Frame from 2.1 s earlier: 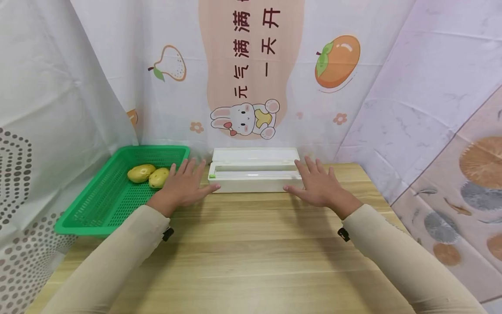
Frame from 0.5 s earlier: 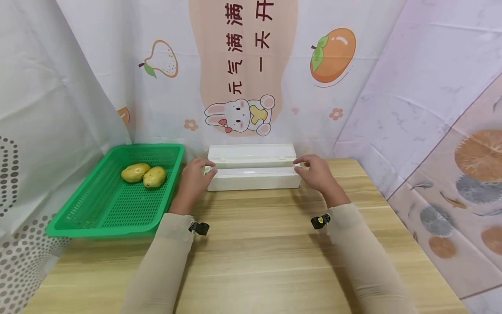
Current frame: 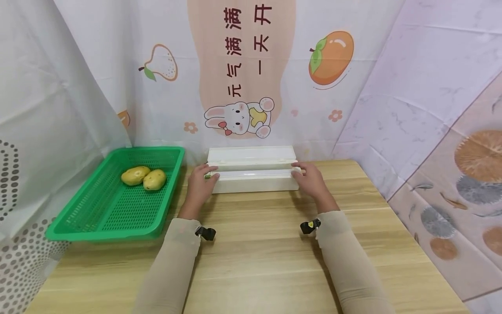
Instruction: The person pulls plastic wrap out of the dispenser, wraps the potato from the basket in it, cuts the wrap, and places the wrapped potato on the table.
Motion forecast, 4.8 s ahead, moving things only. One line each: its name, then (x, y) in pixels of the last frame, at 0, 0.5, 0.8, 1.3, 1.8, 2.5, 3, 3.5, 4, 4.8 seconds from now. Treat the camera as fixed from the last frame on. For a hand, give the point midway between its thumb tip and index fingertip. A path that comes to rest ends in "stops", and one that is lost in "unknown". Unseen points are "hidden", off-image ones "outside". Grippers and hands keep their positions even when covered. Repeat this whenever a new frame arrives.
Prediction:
clear plastic wrap sheet: hidden hidden hidden (255, 174) (254, 172) (254, 171) (255, 168) (255, 166) (255, 164) (256, 162)
left hand: (215, 172) (214, 176) (214, 174) (214, 173) (213, 170) (213, 167) (213, 161) (212, 158) (211, 155) (211, 148)
right hand: (291, 168) (291, 172) (292, 172) (293, 170) (294, 169) (294, 165) (296, 161) (298, 157) (299, 153) (301, 146)

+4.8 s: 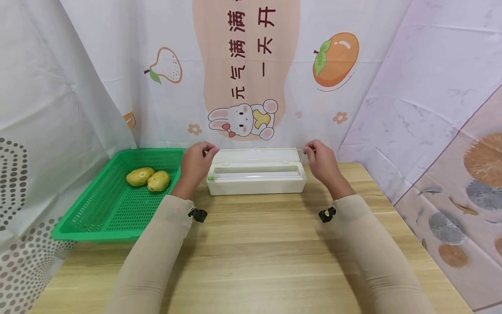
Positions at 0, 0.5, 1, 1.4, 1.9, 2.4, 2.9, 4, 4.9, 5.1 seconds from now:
clear plastic wrap sheet: (259, 164) (258, 162) (257, 161) (257, 160) (258, 158) (257, 155) (258, 152) (259, 146) (259, 141) (259, 140)
left hand: (214, 149) (214, 145) (212, 145) (210, 140) (208, 135) (205, 132) (205, 124) (201, 111) (197, 99) (196, 99)
right hand: (305, 148) (305, 144) (302, 146) (303, 142) (306, 137) (308, 131) (312, 126) (319, 116) (323, 103) (323, 102)

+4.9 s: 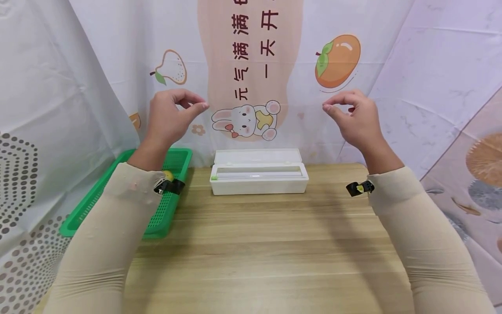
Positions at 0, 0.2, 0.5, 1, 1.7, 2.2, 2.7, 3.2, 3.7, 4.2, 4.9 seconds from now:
clear plastic wrap sheet: (262, 140) (262, 140) (262, 140) (262, 146) (263, 174) (262, 198) (261, 224) stops
left hand: (201, 100) (200, 99) (198, 100) (195, 115) (191, 173) (188, 227) (193, 274) (204, 281) (210, 276) (211, 274) (215, 258)
right hand: (325, 104) (325, 103) (327, 103) (334, 118) (344, 170) (344, 219) (331, 267) (319, 277) (314, 271) (313, 275) (296, 236)

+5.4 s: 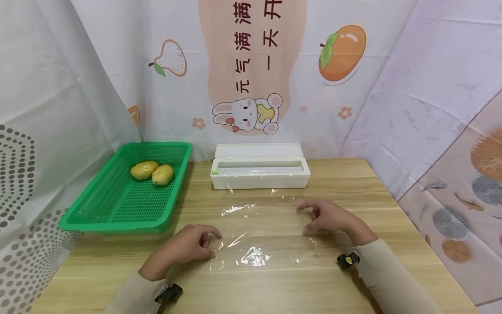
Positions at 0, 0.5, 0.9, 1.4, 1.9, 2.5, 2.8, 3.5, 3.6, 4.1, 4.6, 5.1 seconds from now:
left hand: (215, 250) (215, 248) (214, 245) (215, 232) (201, 197) (176, 151) (171, 149) (166, 156) (164, 157) (160, 163) (159, 167) (159, 170)

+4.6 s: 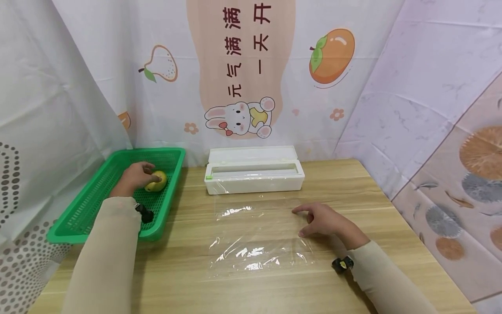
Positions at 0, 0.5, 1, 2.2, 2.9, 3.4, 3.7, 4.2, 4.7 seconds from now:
yellow potato: (156, 181) (157, 182) (158, 184) (160, 184) (160, 184) (159, 179) (159, 175) (155, 164) (149, 157)
left hand: (152, 174) (152, 177) (153, 179) (159, 183) (155, 186) (153, 181) (154, 176) (148, 164) (143, 155)

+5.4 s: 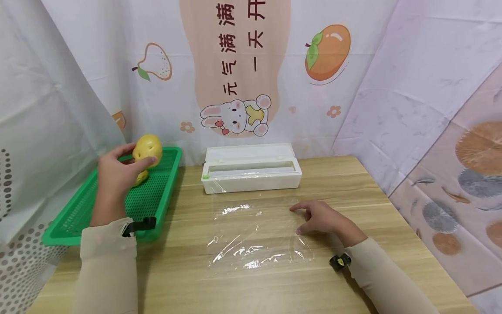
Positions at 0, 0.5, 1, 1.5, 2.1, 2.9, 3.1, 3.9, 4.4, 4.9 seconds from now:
yellow potato: (147, 151) (157, 152) (187, 159) (214, 172) (243, 196) (261, 224) stops
left hand: (140, 149) (149, 153) (180, 159) (209, 175) (239, 201) (257, 225) stops

